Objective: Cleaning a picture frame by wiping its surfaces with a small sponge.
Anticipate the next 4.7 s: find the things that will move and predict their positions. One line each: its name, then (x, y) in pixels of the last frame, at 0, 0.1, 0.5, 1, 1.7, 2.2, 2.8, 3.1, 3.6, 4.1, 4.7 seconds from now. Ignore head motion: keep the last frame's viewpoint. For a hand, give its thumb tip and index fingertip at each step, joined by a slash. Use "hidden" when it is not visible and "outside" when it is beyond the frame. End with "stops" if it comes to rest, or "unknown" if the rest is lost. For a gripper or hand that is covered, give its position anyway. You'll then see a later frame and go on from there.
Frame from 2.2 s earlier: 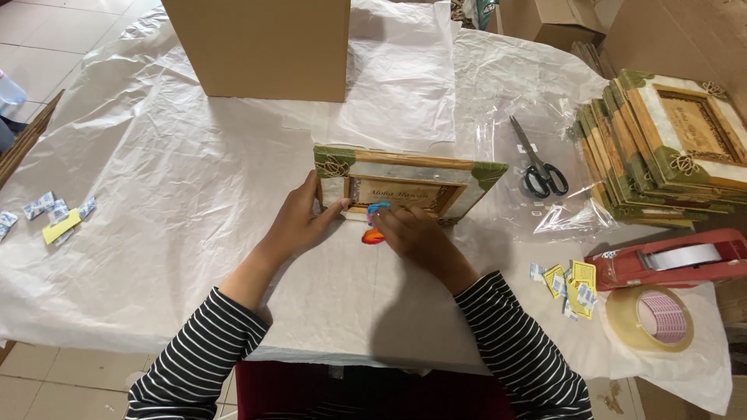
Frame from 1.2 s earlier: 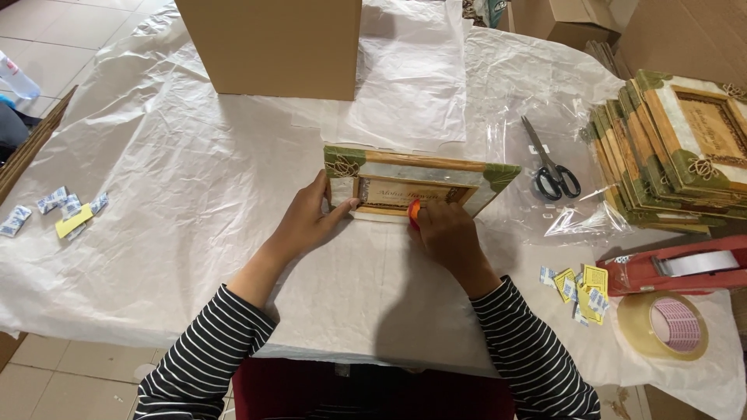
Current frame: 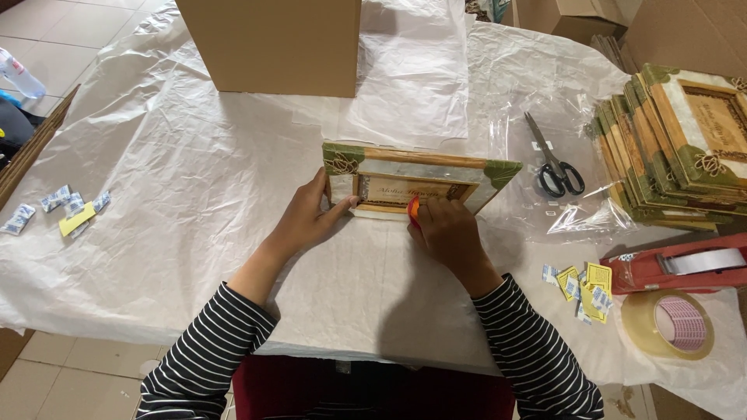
small multicolored cleaning cloth: (414, 210) (414, 210) (413, 210) (384, 224) (391, 222) (397, 220) (446, 199) (458, 196) (461, 194) (475, 193) (464, 193)
right hand: (413, 223)/(426, 214) (412, 223)/(424, 213) (411, 223)/(424, 213) (392, 236)/(385, 217) (400, 224)/(388, 219) (401, 222)/(396, 220) (447, 205)/(456, 186) (467, 199)/(495, 186) (466, 197)/(484, 185) (483, 186)/(489, 183) (472, 184)/(479, 186)

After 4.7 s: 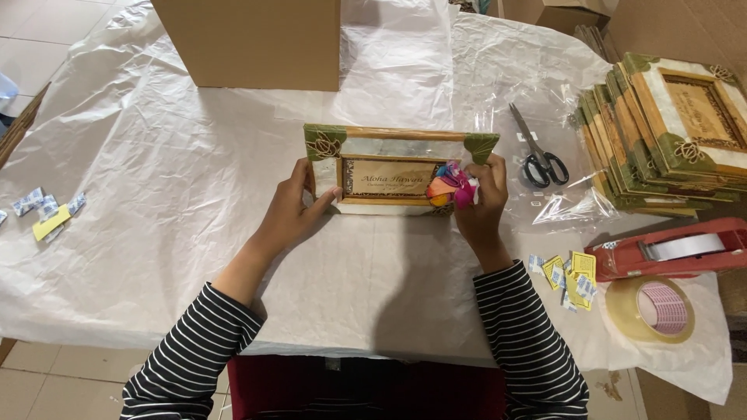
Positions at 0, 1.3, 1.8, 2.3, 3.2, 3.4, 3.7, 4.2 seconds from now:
small multicolored cleaning cloth: (451, 187) (442, 197) (435, 204) (442, 189) (436, 194) (438, 190) (453, 192) (395, 211)
right hand: (458, 177)/(465, 179) (446, 190)/(455, 184) (433, 198)/(460, 186) (440, 187)/(468, 185) (432, 196)/(463, 180) (434, 195)/(464, 181) (452, 179)/(469, 182) (396, 220)/(397, 202)

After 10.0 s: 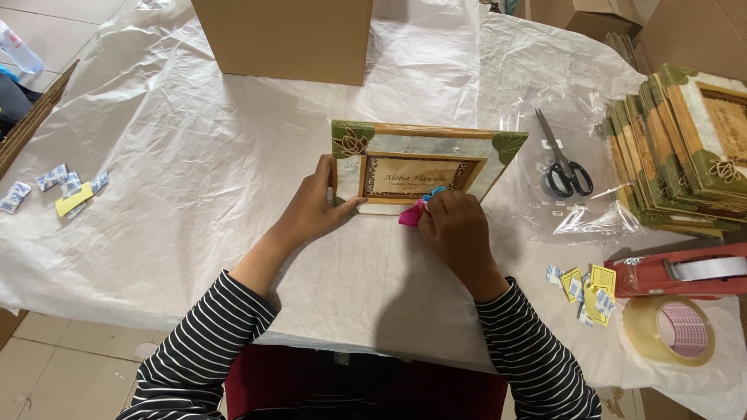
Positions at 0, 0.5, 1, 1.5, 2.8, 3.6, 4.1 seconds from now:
small multicolored cleaning cloth: (419, 208) (419, 207) (418, 208) (418, 208) (418, 208) (384, 214) (398, 210)
right hand: (424, 213)/(432, 208) (426, 213)/(432, 210) (428, 214)/(433, 212) (429, 214)/(433, 212) (428, 215)/(433, 211) (399, 221)/(396, 215) (407, 218)/(408, 209)

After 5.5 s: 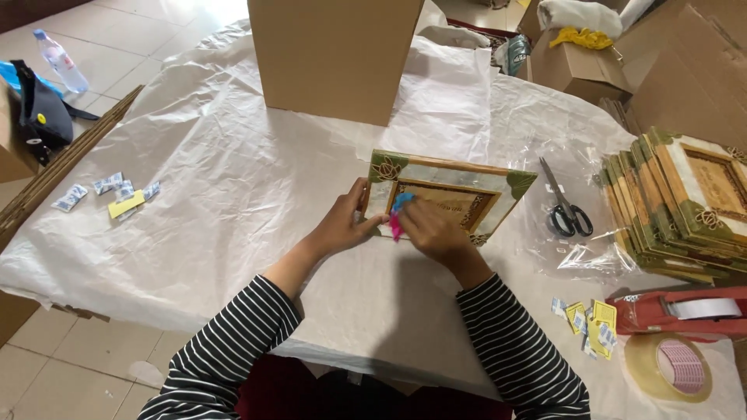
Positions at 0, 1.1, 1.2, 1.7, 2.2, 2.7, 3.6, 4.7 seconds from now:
small multicolored cleaning cloth: (399, 213) (415, 219) (432, 210) (454, 208) (398, 214) (406, 206) (431, 214) (434, 222)
right hand: (395, 215)/(399, 215) (408, 222)/(419, 221) (425, 216)/(433, 215) (445, 218)/(450, 224) (402, 228)/(401, 230) (419, 207)/(410, 193) (434, 213)/(435, 217) (449, 210)/(446, 219)

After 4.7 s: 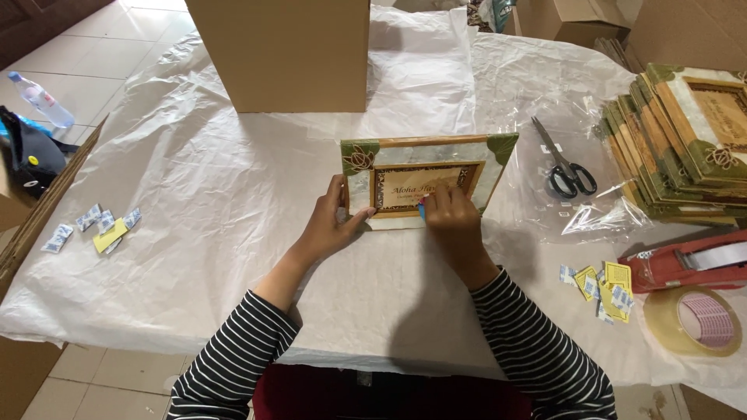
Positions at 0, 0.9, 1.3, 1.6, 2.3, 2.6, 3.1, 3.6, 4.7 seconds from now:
small multicolored cleaning cloth: (423, 208) (396, 187) (396, 200) (429, 183) (440, 179) (436, 189) (447, 173) (434, 192) (397, 196)
right hand: (436, 193)/(434, 203) (400, 204)/(392, 189) (386, 214)/(383, 213) (428, 185)/(427, 187) (453, 175)/(446, 178) (447, 193)/(447, 196) (459, 172)/(455, 172) (448, 196)/(445, 196) (387, 218)/(382, 211)

